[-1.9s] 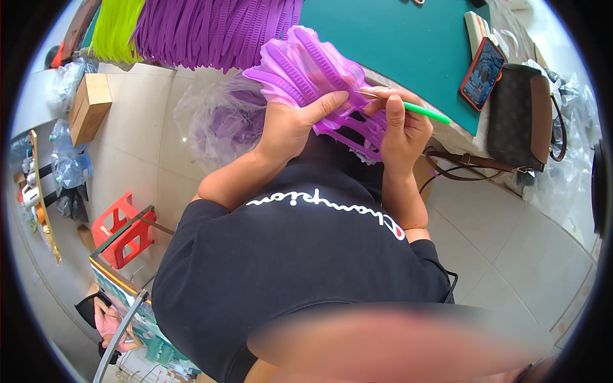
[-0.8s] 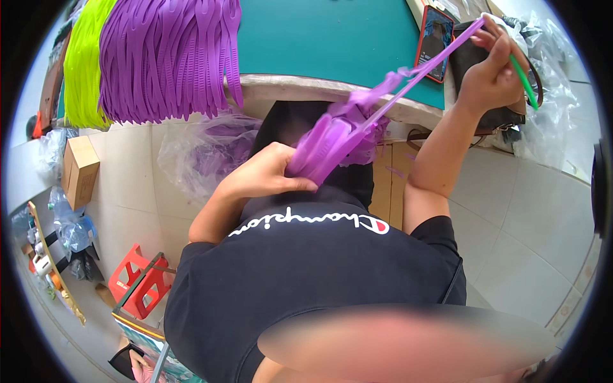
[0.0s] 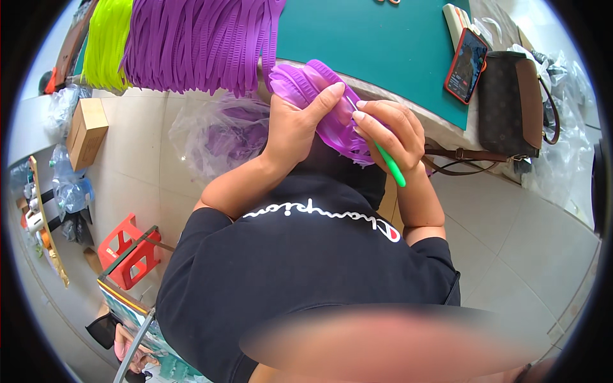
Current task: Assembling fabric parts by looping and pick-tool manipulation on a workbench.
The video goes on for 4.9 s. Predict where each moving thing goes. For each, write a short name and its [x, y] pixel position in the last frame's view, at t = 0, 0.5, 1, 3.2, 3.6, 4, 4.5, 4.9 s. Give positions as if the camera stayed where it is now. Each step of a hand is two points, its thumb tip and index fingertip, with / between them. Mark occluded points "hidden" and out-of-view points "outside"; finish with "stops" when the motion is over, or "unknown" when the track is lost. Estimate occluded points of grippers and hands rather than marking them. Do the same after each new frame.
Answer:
purple molded strap sheet: [328, 107] [323, 104] [340, 119] [397, 143] [379, 147] [376, 147] [378, 147] [381, 149]
single purple strap: hidden hidden hidden [421, 71] [380, 64] [379, 71] stops
green-handled pick tool: [385, 156] [373, 138] [433, 132] hidden [458, 88] [442, 141] [442, 141] [434, 155]
left hand: [338, 88]/[338, 87] [338, 85]/[338, 88] [322, 104]/[319, 93] [417, 131]/[417, 125] [394, 130]/[401, 120] [391, 123]/[397, 112] [393, 123]/[398, 112] [391, 130]/[397, 115]
right hand: [358, 123]/[360, 115] [359, 119]/[360, 113] [399, 124]/[425, 127] unknown

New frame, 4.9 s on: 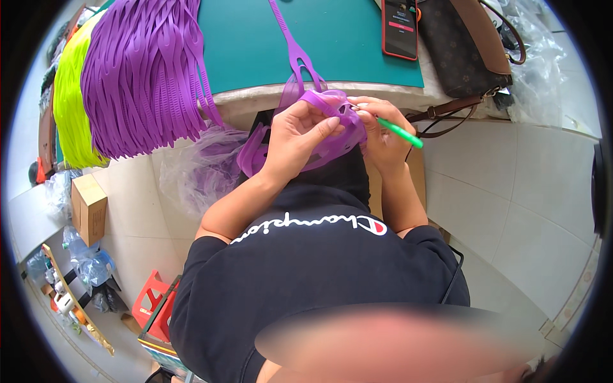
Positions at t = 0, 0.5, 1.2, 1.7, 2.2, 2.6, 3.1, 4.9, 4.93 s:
single purple strap: [303, 67] [302, 68] [303, 68] [303, 68] [303, 69] [304, 68] [302, 67] [327, 73] [327, 73]
green-handled pick tool: [391, 127] [391, 116] [392, 128] [394, 115] [377, 127] [401, 118] [418, 120] [450, 119] [449, 117]
left hand: [336, 119]/[338, 101] [334, 114]/[335, 101] [337, 119]/[338, 104] [333, 114]/[338, 105] [331, 117]/[330, 111] [333, 114]/[336, 104] [326, 106]/[332, 99] [325, 118]/[324, 111] [324, 117]/[326, 108]
right hand: [359, 111]/[364, 105] [365, 110]/[361, 106] [361, 106]/[365, 100] [365, 111]/[362, 107] [348, 110]/[350, 107] [369, 103]/[369, 99] [376, 123]/[375, 124] [429, 100]/[425, 93] [426, 101]/[420, 94]

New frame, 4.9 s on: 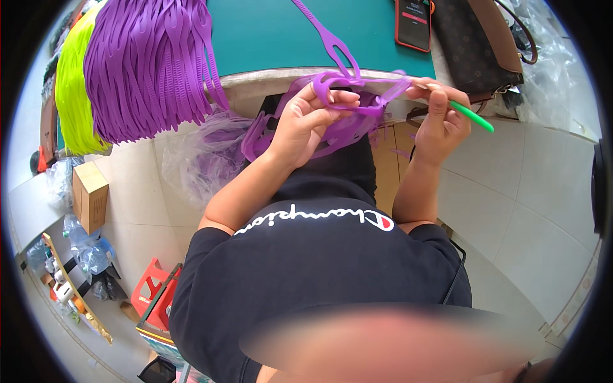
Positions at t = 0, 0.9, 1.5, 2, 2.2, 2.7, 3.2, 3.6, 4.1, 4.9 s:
purple molded strap sheet: [343, 128] [334, 139] [334, 129] [314, 126] [309, 125] [330, 122] [331, 117] stops
single purple strap: [340, 59] [338, 67] [316, 74] [269, 30] [263, 47] [276, 61] [273, 53] [277, 54] stops
green-handled pick tool: [464, 111] [397, 111] [430, 89] hidden hidden hidden [378, 28] [429, 46] [426, 48] [411, 45]
left hand: [335, 103]/[337, 95] [349, 118]/[352, 84] [316, 87]/[324, 58] [259, 30]/[266, 12] [300, 59]/[257, 32] [335, 81]/[338, 78] [277, 67]/[278, 65] [276, 64]/[281, 64] [292, 73]/[284, 57] [285, 68]/[290, 71]
right hand: [442, 92]/[435, 86] [364, 94]/[384, 99] [405, 57]/[419, 74] outside outside outside [368, 31]/[368, 19] [430, 51]/[434, 32] [427, 53]/[425, 30] [412, 46]/[408, 32]

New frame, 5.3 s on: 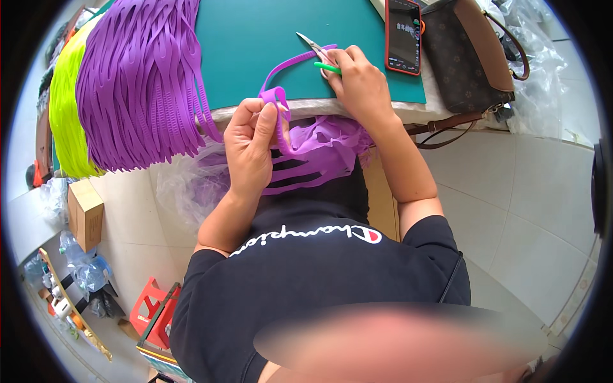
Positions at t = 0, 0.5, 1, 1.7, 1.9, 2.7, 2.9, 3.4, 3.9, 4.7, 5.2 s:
purple molded strap sheet: [318, 151] [307, 157] [308, 162] [309, 165] [309, 166] stops
single purple strap: [273, 94] [292, 97] [305, 109] [312, 117] [314, 119] [315, 121] stops
green-handled pick tool: [329, 68] [374, 98] [381, 120] [371, 132] stops
small pink-handled scissors: [320, 52] [351, 86] [346, 113] [340, 129] stops
left hand: [266, 109]/[276, 111] [305, 101]/[311, 111] [314, 112]/[318, 123] [321, 120]/[319, 132] [322, 123]/[318, 135] stops
right hand: [333, 71]/[333, 58] [360, 93]/[362, 72] [370, 110]/[357, 90] [365, 117]/[347, 102] [368, 116]/[347, 100] [365, 119]/[346, 102] [365, 119]/[345, 103] [370, 118]/[354, 102] [370, 120]/[351, 104] stops

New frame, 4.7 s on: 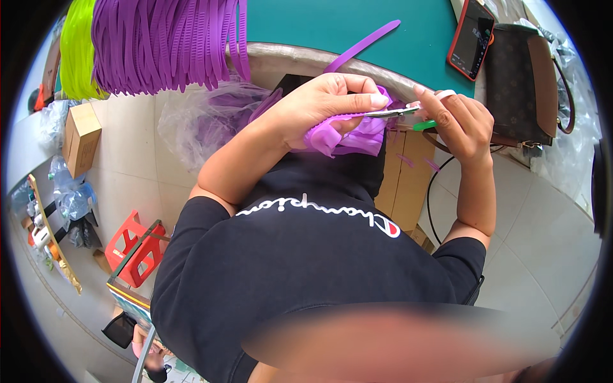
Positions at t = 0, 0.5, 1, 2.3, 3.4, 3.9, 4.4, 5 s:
left hand: [386, 96]/[376, 108] [385, 98]/[377, 109] [385, 97]/[377, 108] [385, 93]/[378, 103] [385, 97]/[375, 110] [385, 98]/[376, 109] [386, 100]/[376, 112] [389, 105]/[385, 121]

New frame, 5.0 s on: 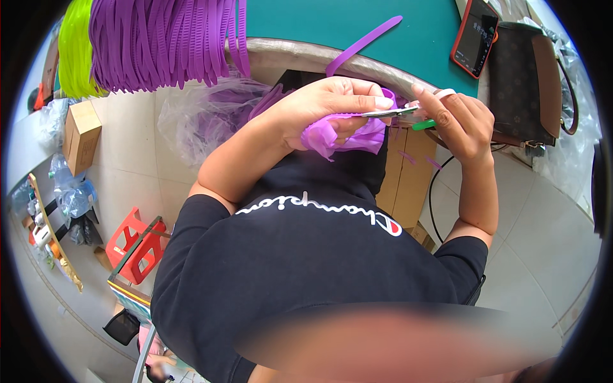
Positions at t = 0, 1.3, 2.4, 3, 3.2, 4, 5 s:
purple molded strap sheet: [352, 137] [352, 137] [351, 136] [351, 136] [351, 136] [341, 134] [335, 136]
single purple strap: [383, 92] [384, 92] [385, 92] [385, 92] [385, 93] [359, 52] [323, 53]
green-handled pick tool: [424, 124] hidden [421, 126] [411, 127] [410, 128] [398, 101] [448, 168]
small pink-handled scissors: [404, 111] hidden [401, 112] [392, 115] [392, 114] [381, 107] [445, 181]
left hand: [390, 101]/[386, 117] [392, 97]/[383, 114] [391, 99]/[384, 117] [392, 101]/[387, 118] [392, 95]/[388, 111] [361, 59]/[352, 62] [301, 8]/[314, 6]

